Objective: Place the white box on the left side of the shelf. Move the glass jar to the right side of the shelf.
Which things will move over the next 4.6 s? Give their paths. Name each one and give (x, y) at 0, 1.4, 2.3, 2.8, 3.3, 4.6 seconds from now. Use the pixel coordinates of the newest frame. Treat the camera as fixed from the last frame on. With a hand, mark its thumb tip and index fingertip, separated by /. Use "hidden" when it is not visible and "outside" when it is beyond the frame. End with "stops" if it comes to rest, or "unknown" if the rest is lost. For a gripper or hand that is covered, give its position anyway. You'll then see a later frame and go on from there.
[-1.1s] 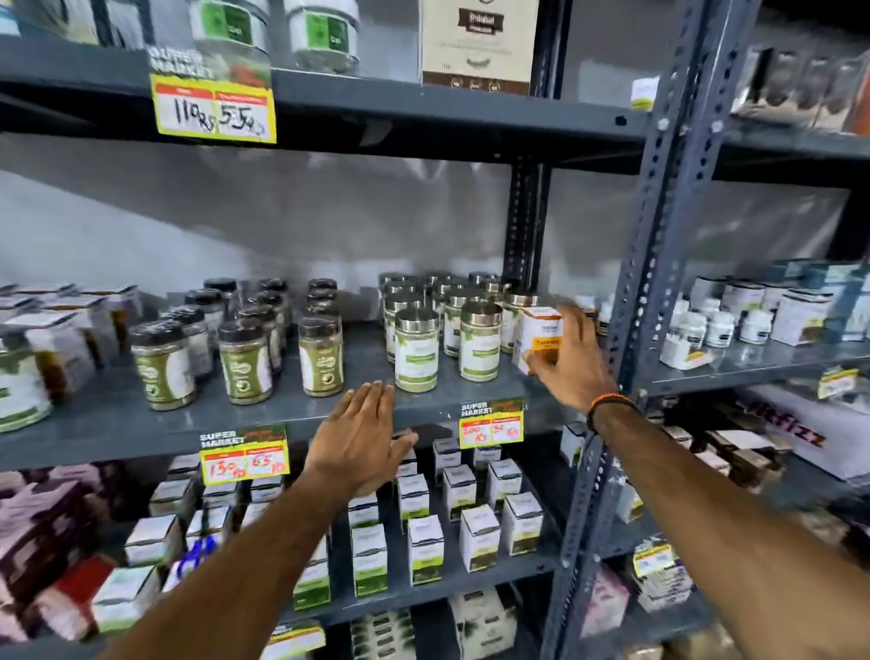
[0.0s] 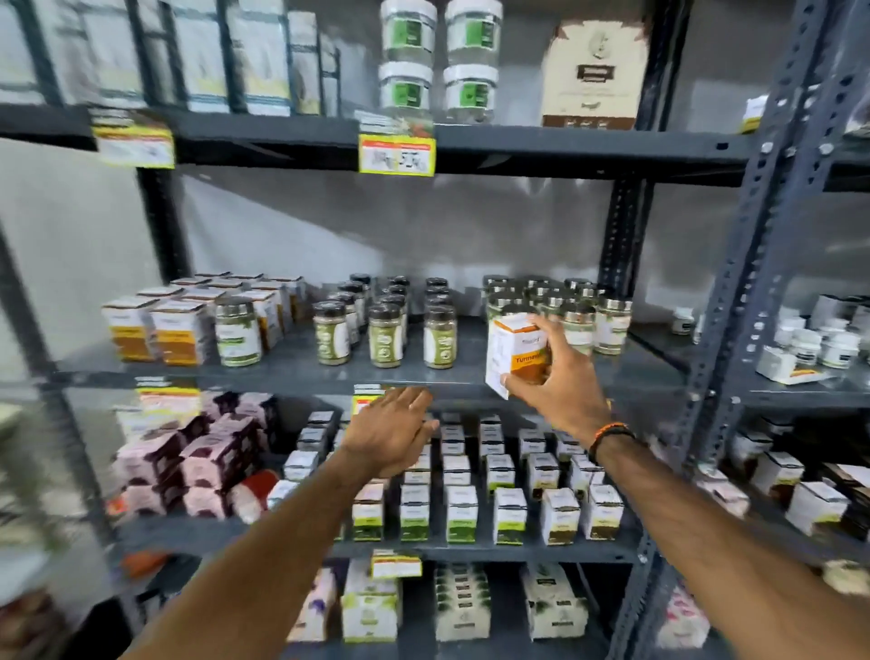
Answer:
white and orange turmeric box: (518, 355) (283, 331) stops
glass jar with silver lid and white-green label: (238, 332) (238, 332) (207, 312) (337, 337) (629, 351) (634, 341)
left hand: (433, 421)/(428, 399) (123, 374)/(119, 345) (103, 370)/(108, 353) (169, 356)/(160, 325) (498, 391)/(476, 356) (503, 385)/(483, 368)
right hand: (503, 380)/(527, 318) (223, 331)/(260, 290) (177, 292)/(215, 275) (315, 313)/(348, 295) (612, 332)/(641, 309) (613, 368)/(635, 354)

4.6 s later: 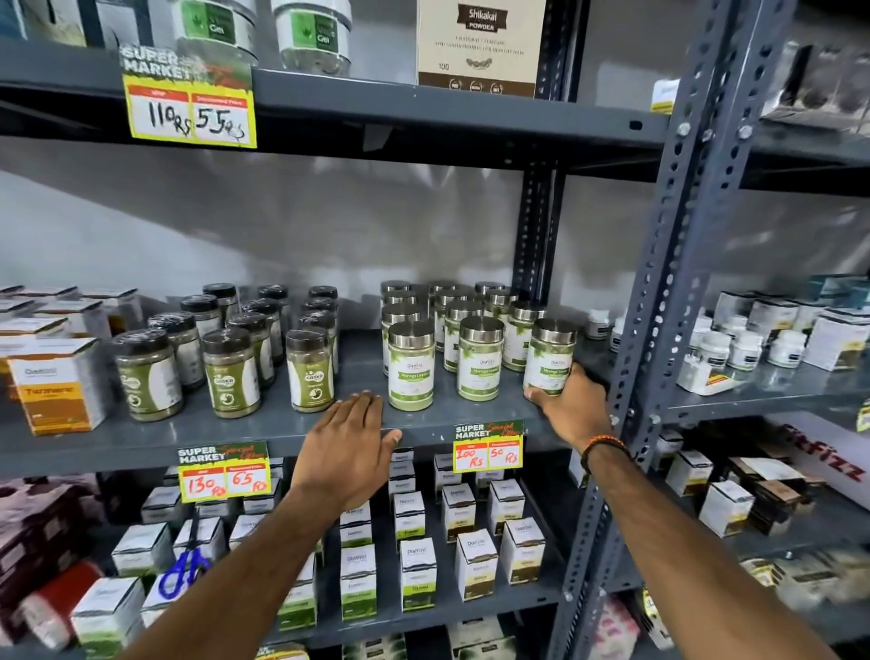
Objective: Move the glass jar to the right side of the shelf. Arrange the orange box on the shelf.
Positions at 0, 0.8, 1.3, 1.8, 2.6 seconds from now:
left hand: (393, 430)/(371, 405) (379, 464)/(363, 409) outside outside outside
right hand: (527, 393)/(551, 373) (523, 407)/(565, 387) (109, 464)/(146, 414) outside/(67, 403) (22, 415)/(81, 388)

